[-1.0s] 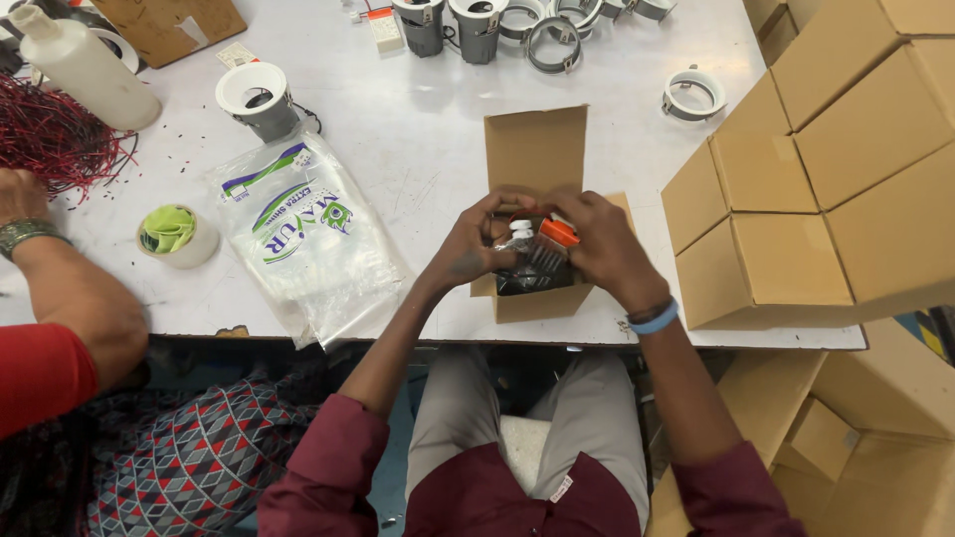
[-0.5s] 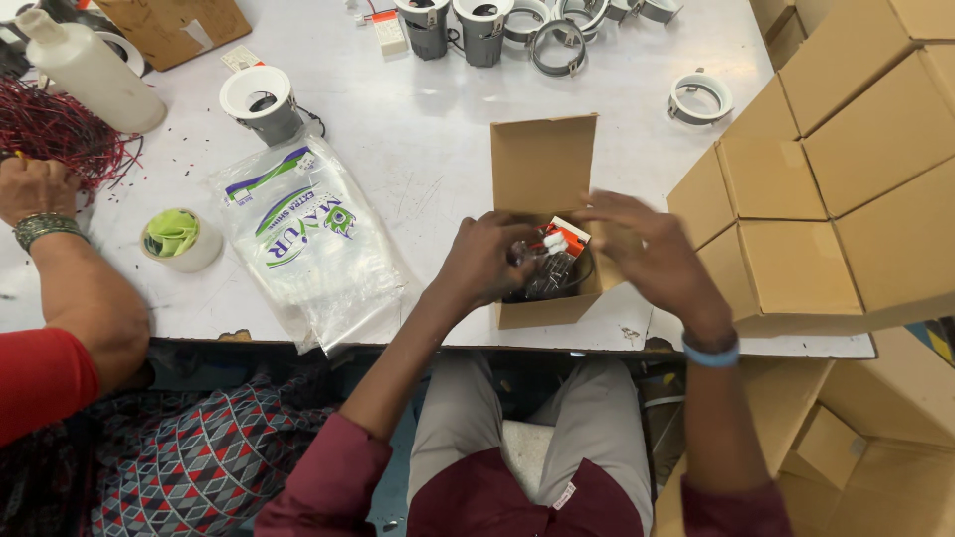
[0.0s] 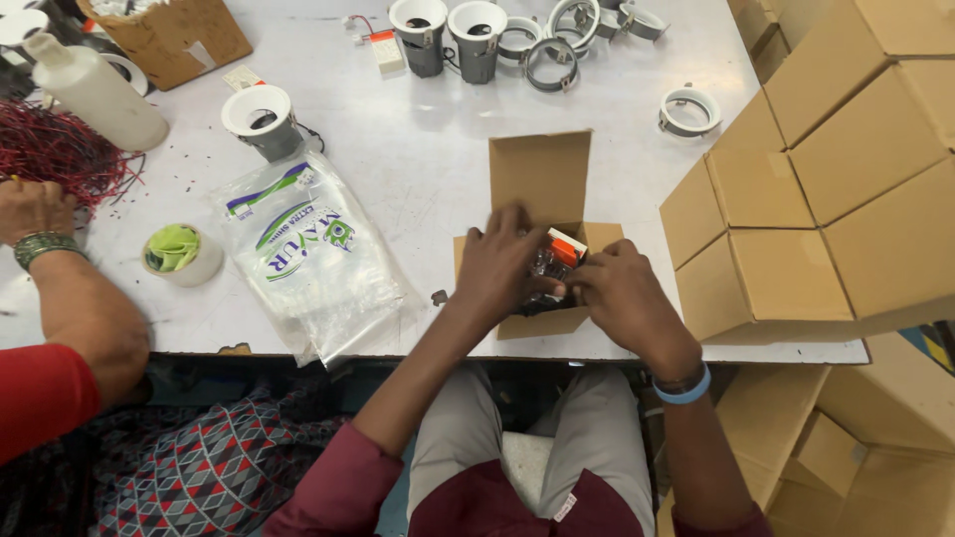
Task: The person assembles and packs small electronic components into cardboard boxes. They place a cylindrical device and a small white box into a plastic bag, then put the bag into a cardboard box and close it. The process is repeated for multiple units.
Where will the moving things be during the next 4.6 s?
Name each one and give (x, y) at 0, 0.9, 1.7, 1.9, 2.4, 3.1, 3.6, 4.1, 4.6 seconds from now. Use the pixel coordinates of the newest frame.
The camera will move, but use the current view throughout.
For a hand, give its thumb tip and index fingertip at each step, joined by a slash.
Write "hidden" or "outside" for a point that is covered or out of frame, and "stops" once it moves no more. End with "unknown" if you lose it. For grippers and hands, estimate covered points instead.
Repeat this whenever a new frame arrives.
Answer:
left hand: (564, 296)/(542, 245) (529, 315)/(527, 275) (525, 298)/(523, 238) (533, 314)/(522, 243) (537, 273)/(508, 252) (526, 293)/(518, 231) (530, 308)/(533, 283) (518, 296)/(511, 279) (534, 290)/(488, 229)
right hand: (585, 286)/(570, 277) (551, 307)/(553, 292) (550, 300)/(559, 285) (540, 304)/(542, 292) (558, 302)/(559, 288) (544, 303)/(558, 293) (549, 308)/(564, 292) (575, 288)/(597, 252) (564, 304)/(572, 266)

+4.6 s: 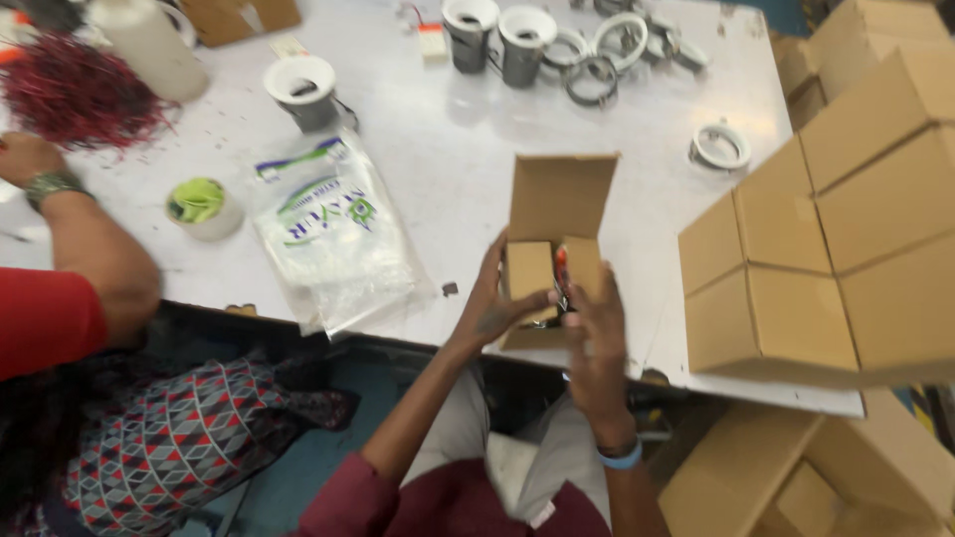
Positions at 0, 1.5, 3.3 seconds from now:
small brown cardboard box: (551, 286) (554, 300) (860, 286)
left hand: (544, 297)/(508, 231) (537, 317)/(518, 242) unknown
right hand: (575, 315)/(587, 279) (549, 352)/(578, 316) (888, 348)/(891, 217)

